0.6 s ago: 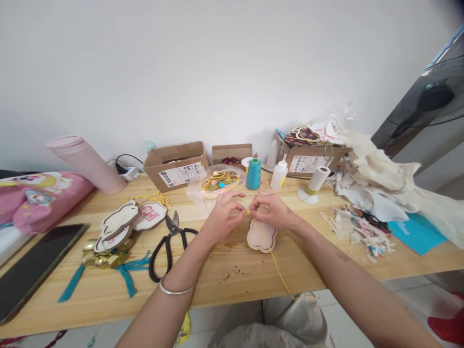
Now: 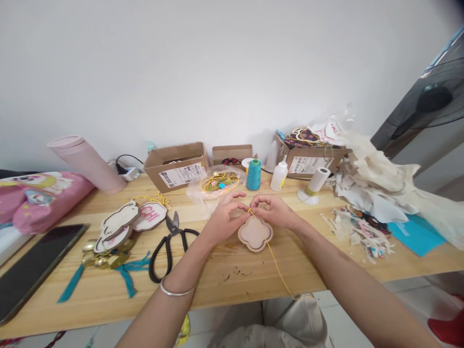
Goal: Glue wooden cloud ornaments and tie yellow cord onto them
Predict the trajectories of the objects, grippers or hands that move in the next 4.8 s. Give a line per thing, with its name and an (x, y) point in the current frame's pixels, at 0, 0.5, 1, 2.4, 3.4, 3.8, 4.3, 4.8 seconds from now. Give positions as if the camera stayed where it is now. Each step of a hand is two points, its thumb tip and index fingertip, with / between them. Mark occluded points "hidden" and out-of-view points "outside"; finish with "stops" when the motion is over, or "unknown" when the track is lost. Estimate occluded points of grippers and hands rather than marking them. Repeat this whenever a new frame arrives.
yellow cord: (272, 253) (271, 253) (271, 252) (248, 208) (222, 234) stops
left hand: (249, 214)/(251, 213) (246, 210)/(248, 211) (244, 205)/(247, 209) (252, 211)/(252, 207) (247, 207)/(246, 214) (247, 207)/(242, 216) stops

